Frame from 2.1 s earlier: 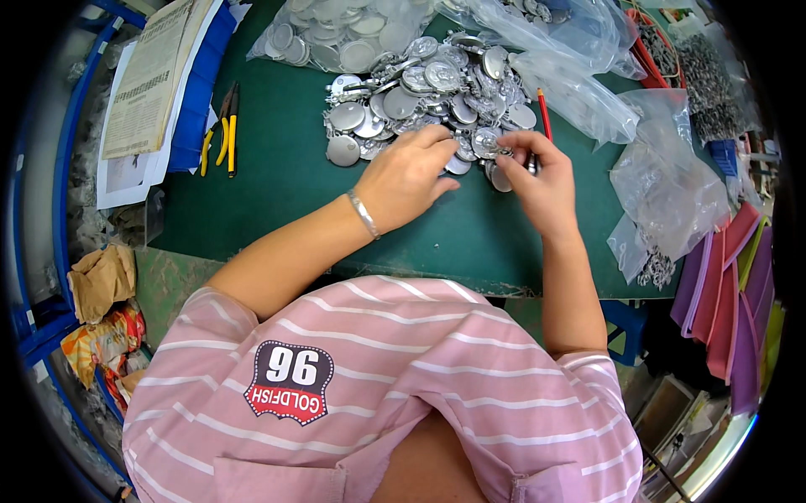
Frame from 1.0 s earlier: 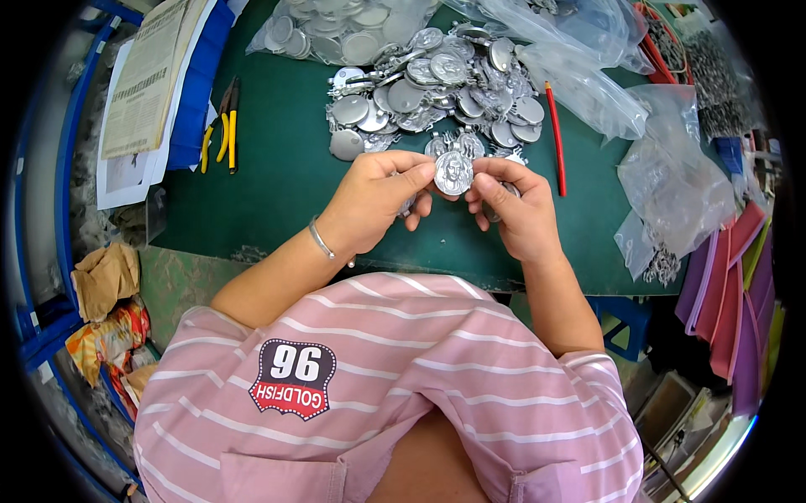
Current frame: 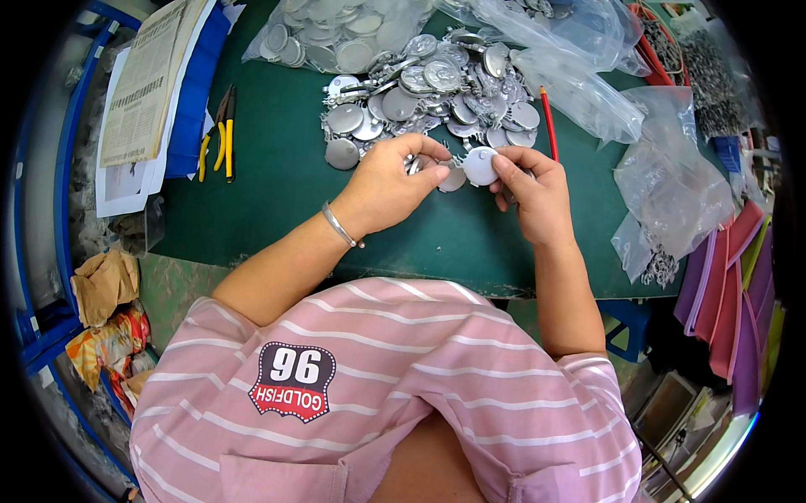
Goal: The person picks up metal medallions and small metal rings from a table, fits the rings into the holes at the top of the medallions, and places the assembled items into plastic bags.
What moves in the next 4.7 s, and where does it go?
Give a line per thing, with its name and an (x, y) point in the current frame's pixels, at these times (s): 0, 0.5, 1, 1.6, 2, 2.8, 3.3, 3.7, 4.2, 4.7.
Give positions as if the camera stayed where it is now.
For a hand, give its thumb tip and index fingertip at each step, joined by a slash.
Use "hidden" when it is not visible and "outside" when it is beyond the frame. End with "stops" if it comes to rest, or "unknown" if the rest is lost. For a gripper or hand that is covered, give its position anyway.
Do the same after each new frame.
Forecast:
silver medallion: hidden hidden hidden hidden hidden (444, 171) (442, 169) (427, 184) (426, 181) (397, 169)
silver medallion: hidden hidden hidden hidden hidden (507, 169) (489, 174) (473, 184) (539, 174) hidden
silver medallion: (412, 163) (389, 172) (363, 182) (357, 183) hidden hidden hidden hidden hidden hidden
silver medallion: (481, 165) (459, 193) (350, 159) (383, 155) hidden hidden hidden hidden hidden hidden
left hand: (443, 174)/(445, 159) (444, 175)/(446, 176) (344, 128)/(372, 146) (369, 139)/(375, 122) (482, 202)/(483, 170) (433, 182)/(440, 154) (421, 166)/(431, 153) (426, 199)/(439, 163) (356, 125)/(444, 157) (332, 122)/(417, 140)
right hand: (495, 160)/(489, 153) (465, 189)/(457, 175) (475, 165)/(468, 166) (496, 166)/(465, 156) (480, 149)/(445, 134) (498, 171)/(526, 156) (506, 172)/(496, 164) (494, 185)/(479, 171) (528, 185)/(531, 158) (482, 177)/(498, 159)

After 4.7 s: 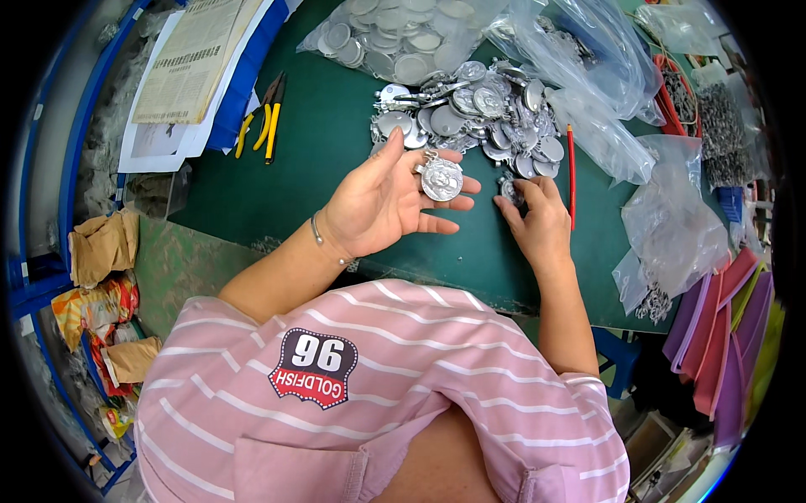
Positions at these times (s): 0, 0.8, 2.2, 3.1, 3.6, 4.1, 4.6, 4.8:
silver medallion: (510, 191) (418, 232) stops
silver medallion: (441, 179) (416, 209) (350, 149) (383, 205) (381, 183) hidden hidden hidden
silver medallion: (386, 155) (386, 155) (388, 157) (418, 188) (411, 156) hidden hidden hidden
silver medallion: hidden hidden (411, 161) (459, 216) (440, 201) hidden hidden hidden
left hand: (391, 125)/(461, 156) (423, 197)/(429, 190) (372, 148)/(367, 136) (405, 178)/(409, 177) (391, 157)/(399, 151) (466, 209)/(481, 179) (403, 134)/(393, 97) (414, 131)/(395, 87)
right hand: (506, 199)/(522, 184) (488, 196)/(497, 183) (417, 174)/(420, 160) (450, 174)/(430, 181) (500, 149)/(436, 163) (490, 153)/(451, 152) (597, 51)/(603, 46) (485, 123)/(480, 84)

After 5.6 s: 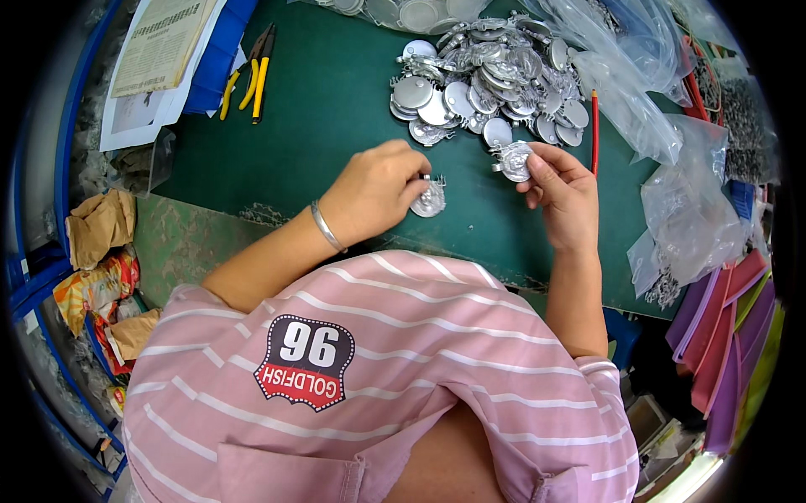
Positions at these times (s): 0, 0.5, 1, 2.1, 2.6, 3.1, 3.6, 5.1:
silver medallion: hidden hidden hidden (463, 149) (444, 154) (449, 154) (456, 160) (486, 195)
silver medallion: (515, 161) (482, 155) (412, 157) (406, 141) (416, 144) (418, 143) (423, 144) (369, 133)
left hand: (422, 181)/(426, 167) (445, 147)/(447, 147) (417, 126)/(444, 139) (436, 145)/(443, 130) (427, 162)/(455, 131) (431, 155)/(454, 130) (430, 155)/(450, 127) (378, 123)/(388, 111)
right hand: (534, 155)/(526, 149) (505, 160)/(496, 147) (509, 145)/(516, 137) (485, 157)/(481, 129) (489, 146)/(480, 127) (481, 157)/(469, 143) (482, 152)/(477, 145) (497, 188)/(491, 180)

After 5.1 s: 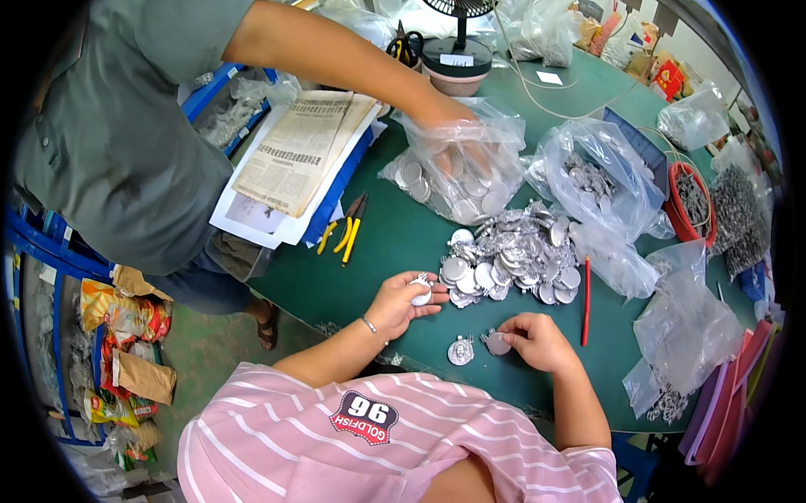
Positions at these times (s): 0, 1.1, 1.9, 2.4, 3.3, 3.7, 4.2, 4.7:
small clear plastic bag of medallions: (615, 260) (615, 260) (711, 226) (608, 72) (647, 295) (562, 239) (345, 271) (344, 275)
silver medallion: (421, 292) (415, 293) (411, 291) (417, 291) (419, 293) (420, 293) (431, 296) (442, 299)
left hand: (428, 286)/(435, 278) (424, 290)/(430, 280) (418, 287)/(426, 279) (426, 289)/(432, 279) (429, 290)/(437, 280) (431, 292)/(437, 283) (433, 293)/(437, 276) (447, 311)/(450, 291)
right hand: (507, 338)/(504, 333) (537, 246)/(533, 230) (732, 148)/(727, 152) (663, 33)/(659, 31) (680, 256)/(675, 248) (614, 173)/(596, 160) (365, 271)/(356, 258) (353, 332)/(340, 296)

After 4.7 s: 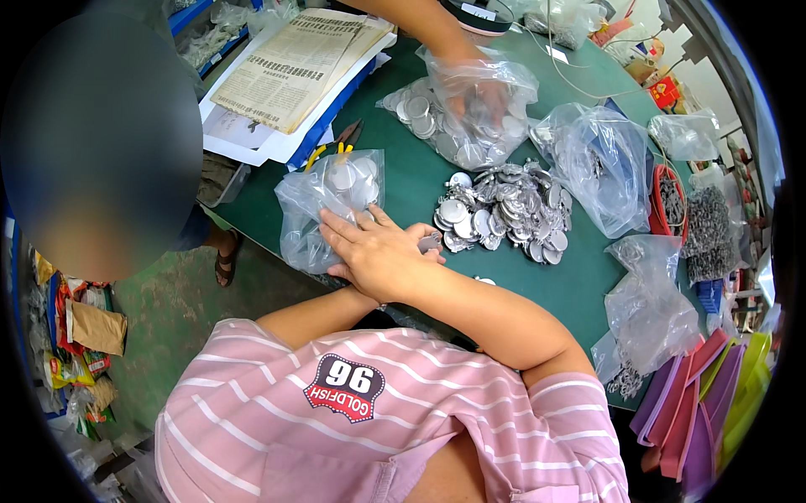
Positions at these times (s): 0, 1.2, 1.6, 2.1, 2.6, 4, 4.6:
red pencil: hidden (504, 302) (504, 200) (458, 335) (478, 333) (542, 295) (538, 307)
silver medallion: (429, 243) (419, 233) (421, 228) (424, 232) (411, 235) (496, 268) (500, 271)
left hand: (434, 255)/(438, 235) (428, 237)/(432, 228) (432, 233)/(436, 224) (434, 236)/(437, 226) (422, 235)/(426, 226) (471, 262)/(477, 253) (483, 264)/(485, 264)
right hand: (337, 270)/(327, 228) (501, 308)/(507, 291) (479, 167)/(471, 168) (441, 303)/(431, 305) (475, 326)/(488, 290) (512, 274)/(526, 275) (517, 283)/(525, 285)

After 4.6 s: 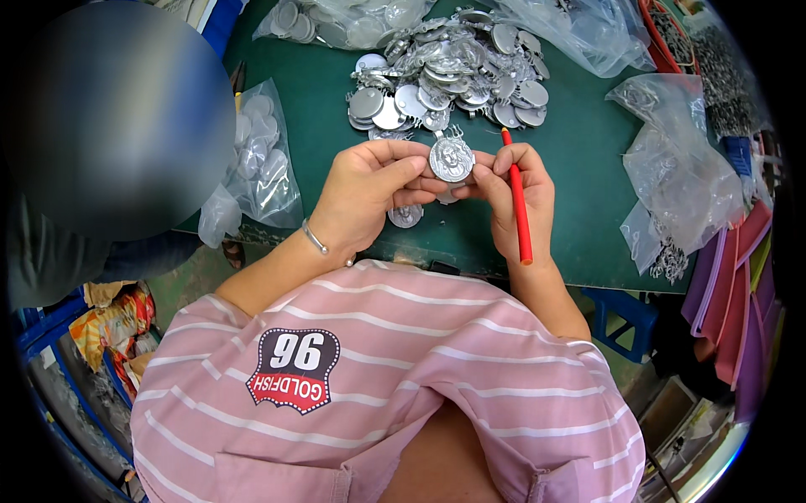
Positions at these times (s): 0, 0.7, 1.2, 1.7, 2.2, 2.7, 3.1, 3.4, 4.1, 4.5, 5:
red pencil: (518, 196) (488, 199) (483, 197) (457, 120) (502, 170) (490, 187) (476, 193) (480, 168) (461, 185) stops
small clear plastic bag of medallions: (258, 161) (258, 161) (258, 161) (258, 161) (258, 161) (258, 161) (258, 161) (258, 161) (258, 161) (258, 161) (286, 161)
silver medallion: (446, 192) (448, 192) (436, 231) stops
silver medallion: (451, 158) (338, 145) (338, 154) (350, 165) (365, 154) (366, 155) (379, 158) (374, 164) (388, 139) hidden hidden
silver medallion: hidden hidden hidden (432, 118) (419, 166) (421, 167) (416, 170) (420, 174) (395, 140) hidden hidden
left hand: (421, 157)/(430, 155) (355, 134)/(363, 133) (366, 154)/(365, 152) (376, 166)/(375, 166) (393, 154)/(400, 152) (394, 154)/(401, 152) (400, 156)/(411, 153) (403, 162)/(409, 153) (334, 105)/(423, 107) (286, 150)/(269, 97) (353, 203)/(338, 163)
right hand: (481, 167)/(495, 167) (459, 199)/(484, 185) (458, 179)/(474, 182) (437, 108)/(450, 109) (462, 139)/(483, 144) (452, 160)/(479, 161) (438, 166)/(464, 172) (466, 161)/(483, 155) (398, 170)/(405, 108) outside (283, 99)/(262, 92)

